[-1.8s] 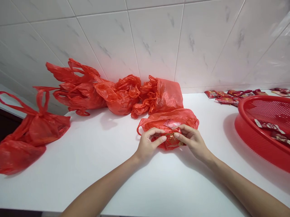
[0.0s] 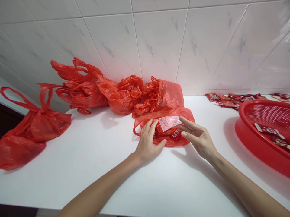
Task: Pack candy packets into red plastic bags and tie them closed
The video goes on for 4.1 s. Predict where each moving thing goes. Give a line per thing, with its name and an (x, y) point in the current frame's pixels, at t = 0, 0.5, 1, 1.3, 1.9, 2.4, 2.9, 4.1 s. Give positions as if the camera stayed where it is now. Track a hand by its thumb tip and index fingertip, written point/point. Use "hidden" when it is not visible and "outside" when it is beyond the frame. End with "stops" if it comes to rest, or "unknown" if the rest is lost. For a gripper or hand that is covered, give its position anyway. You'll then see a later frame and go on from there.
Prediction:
pink candy packet: (169, 123) (166, 131) (169, 137) stops
left hand: (163, 139)/(157, 120) (166, 141)/(160, 123) (169, 147)/(166, 126) (169, 147)/(166, 125) (168, 149)/(165, 126) (168, 148)/(166, 127) stops
right hand: (181, 132)/(180, 118) (178, 139)/(176, 124) (177, 136)/(173, 135) (176, 137)/(174, 136) (176, 138)/(173, 134) (176, 138)/(174, 132) (176, 138)/(172, 131) (177, 137)/(172, 125)

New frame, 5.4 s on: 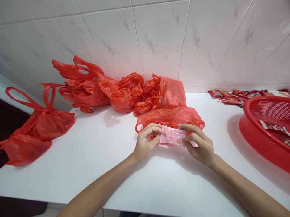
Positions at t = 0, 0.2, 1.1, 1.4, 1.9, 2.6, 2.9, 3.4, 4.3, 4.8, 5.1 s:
red plastic bag with candy: (170, 121) (170, 121) (169, 121) (168, 120) (175, 126) (171, 124) (178, 119) (174, 129) (192, 124) (188, 126) (190, 126)
pink candy packet: (173, 136) (172, 132) (164, 124) (164, 124) (164, 124) hidden hidden hidden hidden hidden hidden
left hand: (162, 135)/(164, 135) (163, 134)/(164, 133) (160, 133)/(155, 120) (157, 128)/(149, 113) (152, 124)/(155, 120) (136, 99)/(141, 93) (139, 55)/(135, 47) (194, 74)/(190, 50) (165, 80)/(175, 58) (159, 99)/(161, 69) (168, 128)/(163, 89)
right hand: (185, 137)/(185, 145) (181, 134)/(183, 136) (175, 137)/(173, 118) (185, 133)/(176, 119) (194, 123)/(190, 105) (216, 104)/(214, 109) (222, 55)/(231, 54) (179, 53)/(188, 55) (234, 78)/(218, 94) (215, 79)/(208, 92) (215, 82)/(210, 92)

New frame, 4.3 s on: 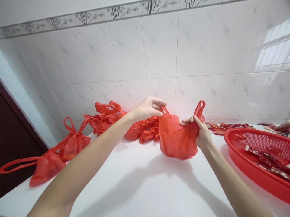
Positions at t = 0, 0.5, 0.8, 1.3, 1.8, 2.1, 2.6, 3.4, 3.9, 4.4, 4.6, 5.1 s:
red plastic bag with candy: (179, 139) (180, 145) (182, 145) (178, 142) (175, 140) (174, 146) (175, 153) (175, 153) (174, 151) (174, 149) stops
left hand: (163, 116)/(168, 107) (161, 125)/(162, 110) (168, 147)/(163, 121) (164, 126)/(162, 131) (163, 123)/(162, 127) (166, 125)/(165, 130) (170, 130)/(170, 122) (174, 133)/(163, 140) (173, 137)/(172, 133) (170, 131)/(169, 135) (169, 130)/(170, 134) (164, 129)/(164, 126)
right hand: (194, 116)/(192, 123) (190, 116)/(191, 123) (192, 117)/(192, 123) (194, 115)/(194, 121) (184, 117)/(184, 125) (175, 123)/(175, 130) (171, 140)/(177, 142) (175, 140)/(167, 134) (176, 137)/(171, 132) (175, 136)/(170, 126) (173, 134)/(169, 130) (176, 133)/(180, 135)

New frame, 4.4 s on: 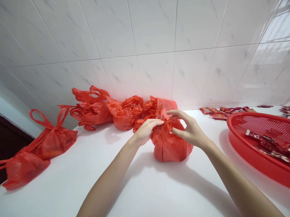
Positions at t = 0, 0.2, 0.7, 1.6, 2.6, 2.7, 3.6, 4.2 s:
red plastic bag with candy: (171, 145) (170, 145) (170, 143) (167, 140) (169, 152) (170, 153) (180, 162) (176, 147)
left hand: (167, 122)/(166, 127) (165, 121)/(166, 126) (160, 119)/(159, 115) (156, 114)/(153, 111) (178, 134)/(172, 108) (185, 140)/(177, 111) (187, 140)/(183, 145) (181, 134)/(176, 141)
right hand: (173, 128)/(166, 116) (170, 126)/(166, 121) (175, 125)/(179, 127) (182, 124)/(183, 123) (176, 122)/(172, 119) (178, 121)/(170, 119) (187, 114)/(188, 107) (189, 112)/(192, 105)

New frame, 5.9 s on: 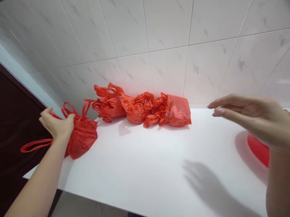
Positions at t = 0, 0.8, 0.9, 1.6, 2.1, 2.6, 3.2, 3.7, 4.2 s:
empty red plastic bag: (156, 117) (154, 113) (153, 109) (179, 109) (185, 106) (189, 107) (185, 101) (177, 105) (178, 122)
right hand: (217, 108)/(215, 107) (175, 184)/(169, 145) (176, 182)/(169, 145) (186, 107)/(184, 103) (205, 98)/(205, 101) (208, 96)/(209, 99) (208, 95)/(206, 101) (200, 107)/(202, 102) (188, 122)/(182, 114)

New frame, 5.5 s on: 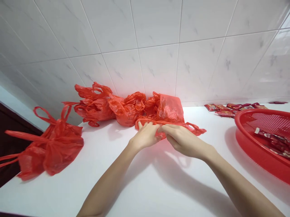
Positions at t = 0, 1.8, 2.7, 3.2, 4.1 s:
empty red plastic bag: (170, 130) (168, 144) (171, 144) stops
right hand: (170, 134)/(162, 140) (184, 142)/(181, 147) (198, 147)/(191, 147) (187, 146)/(181, 149) (195, 145)/(179, 136)

